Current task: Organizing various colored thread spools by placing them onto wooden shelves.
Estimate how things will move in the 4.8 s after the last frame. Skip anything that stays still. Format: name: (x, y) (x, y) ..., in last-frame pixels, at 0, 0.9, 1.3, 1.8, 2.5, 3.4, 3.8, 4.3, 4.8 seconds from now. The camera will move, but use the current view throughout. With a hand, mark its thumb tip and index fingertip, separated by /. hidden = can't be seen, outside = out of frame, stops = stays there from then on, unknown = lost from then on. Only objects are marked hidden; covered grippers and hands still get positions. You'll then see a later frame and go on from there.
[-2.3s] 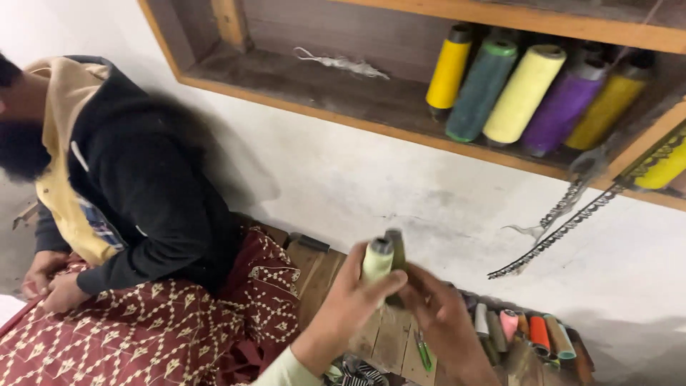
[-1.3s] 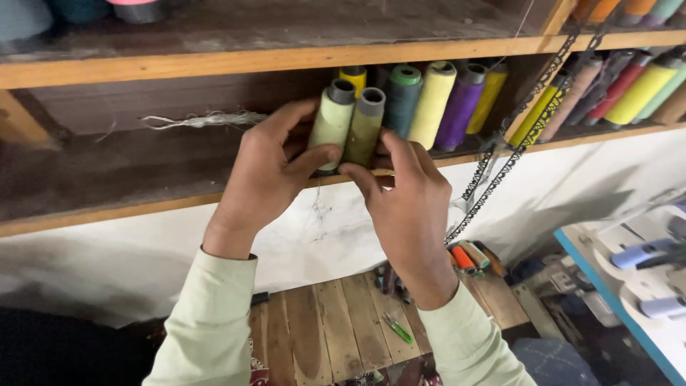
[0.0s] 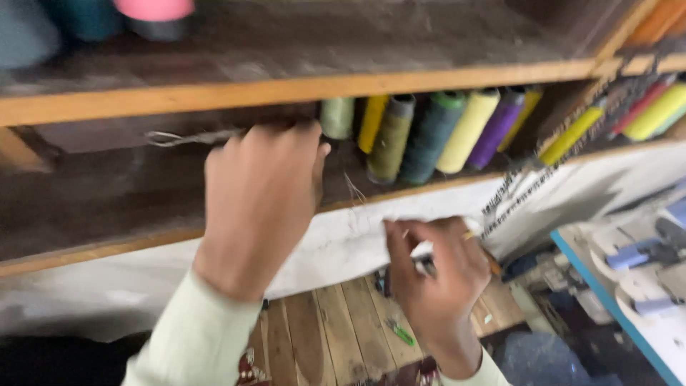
dark purple thread spool: hidden (411, 285) (411, 285) (411, 285) hidden (412, 333) (428, 338) (423, 350) (395, 267)
dark olive thread spool: hidden hidden hidden hidden hidden (446, 337) (441, 356) hidden hidden
khaki thread spool: hidden hidden (475, 288) (461, 292) (451, 282) (458, 331) (457, 348) (444, 346) (431, 265)
maroon thread spool: hidden (395, 284) (395, 284) (396, 283) (392, 288) (356, 314) stops
left hand: (307, 148)/(309, 167) (452, 371)/(447, 369) (421, 292)/(408, 276) (419, 285)/(407, 275) (417, 290)/(405, 285) (422, 334)/(415, 331) (444, 358)/(429, 336) (437, 383)/(421, 345) (402, 329)/(392, 288)
right hand: (394, 222)/(401, 230) outside (476, 298)/(485, 291) (461, 300)/(463, 291) (448, 286)/(454, 286) (452, 331)/(449, 330) (449, 349)/(443, 343) (432, 361)/(425, 338) (401, 300)/(423, 265)

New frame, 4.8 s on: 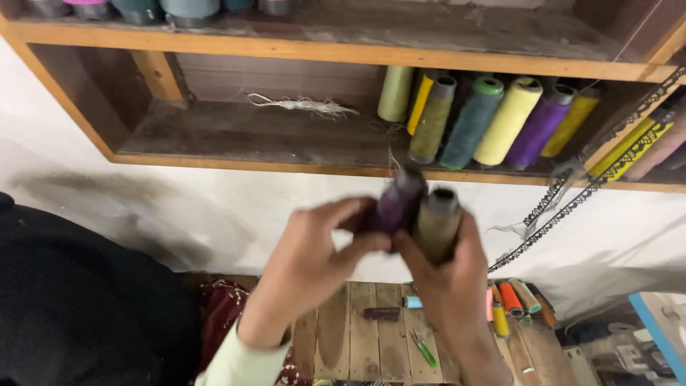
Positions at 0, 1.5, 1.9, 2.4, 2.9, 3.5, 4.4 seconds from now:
dark purple thread spool: (397, 202) (364, 92) (360, 97) hidden hidden hidden hidden
khaki thread spool: (437, 223) (418, 151) (400, 140) (371, 112) (372, 96) (370, 109) (370, 109)
left hand: (387, 245)/(388, 213) (368, 121)/(349, 98) (370, 120)/(345, 110) (360, 139)/(362, 119) (369, 129)/(352, 101) (412, 323)/(412, 328) (422, 309)/(411, 334)
right hand: (399, 238)/(429, 218) (379, 144)/(426, 134) (370, 152)/(426, 125) (373, 144)/(388, 115) (380, 146)/(377, 129) (423, 366)/(417, 364) (475, 330)/(472, 328)

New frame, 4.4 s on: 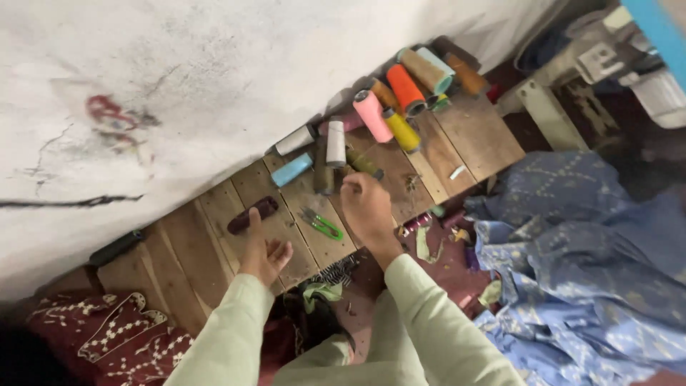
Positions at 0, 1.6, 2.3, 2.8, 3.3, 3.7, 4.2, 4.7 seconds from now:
maroon thread spool: (252, 216) outside hidden hidden hidden hidden hidden hidden
white thread spool: (336, 143) outside hidden hidden hidden hidden hidden hidden

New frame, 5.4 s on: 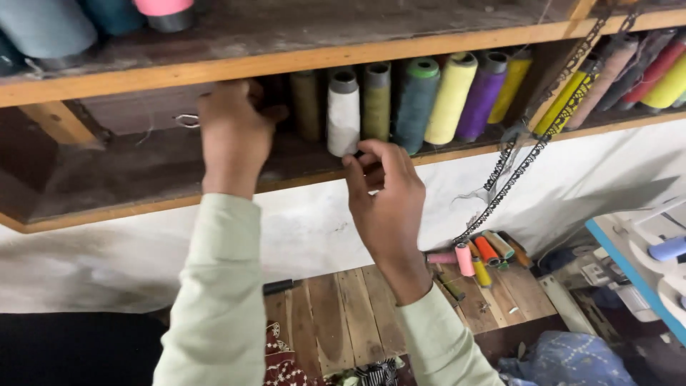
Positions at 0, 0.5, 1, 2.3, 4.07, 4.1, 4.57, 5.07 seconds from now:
maroon thread spool: (274, 96) (244, 117) stops
dark olive-brown thread spool: hidden (429, 287) (429, 287) (424, 300) hidden hidden (392, 284) hidden
brown thread spool: (447, 298) (447, 298) (447, 298) (431, 302) hidden hidden (378, 298) hidden
moss green thread spool: (452, 286) (452, 286) (452, 286) (452, 286) (405, 330) (404, 331) hidden hidden
left hand: (273, 112)/(258, 98) (370, 300)/(370, 299) unknown
right hand: (350, 158)/(363, 146) (409, 330)/(405, 322) unknown

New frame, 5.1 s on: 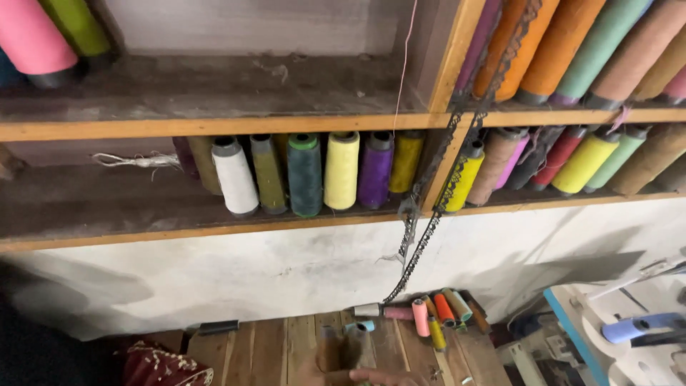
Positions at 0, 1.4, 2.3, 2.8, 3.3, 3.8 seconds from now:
moss green thread spool: hidden (422, 43) (399, 26) (411, 19) hidden hidden
left hand: (358, 375)/(347, 349) (377, 85)/(355, 46) outside (382, 58)/(342, 48) outside (379, 375)/(375, 356)
right hand: (460, 325)/(422, 327) (391, 73)/outside (423, 89)/outside (389, 305)/(390, 271) unknown

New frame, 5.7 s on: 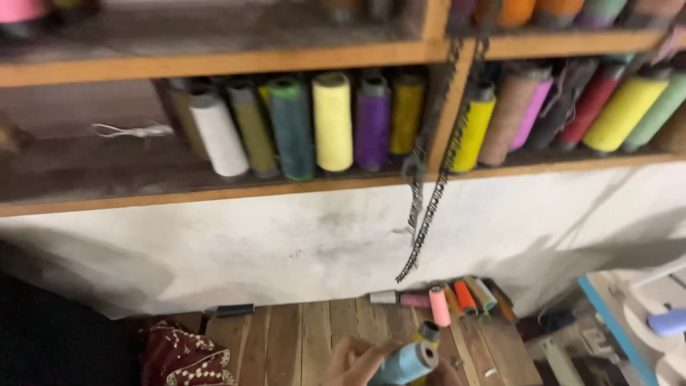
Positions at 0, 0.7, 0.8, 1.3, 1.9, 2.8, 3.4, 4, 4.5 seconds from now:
light blue thread spool: (405, 365) outside outside outside outside hidden hidden hidden hidden
mustard yellow thread spool: (426, 338) outside outside outside outside hidden hidden hidden hidden
pink thread spool: (439, 307) (439, 307) (439, 307) (439, 307) (441, 308) (444, 309) (437, 308) (429, 349) outside
light grey thread spool: (383, 297) (383, 297) (383, 297) (383, 297) (385, 299) (389, 302) (382, 313) (411, 343) outside
left hand: (407, 368)/(398, 345) outside outside (346, 7)/(290, 24) (366, 237)/(360, 237) (393, 297)/(375, 307) (381, 322)/(381, 301) (431, 334)/(413, 328) outside/(314, 366)
right hand: (424, 343)/(404, 334) (333, 23)/outside (326, 4)/outside outside (386, 276)/(386, 286) (442, 326)/(452, 317) (433, 328)/(434, 332) (427, 370)/(422, 368) outside

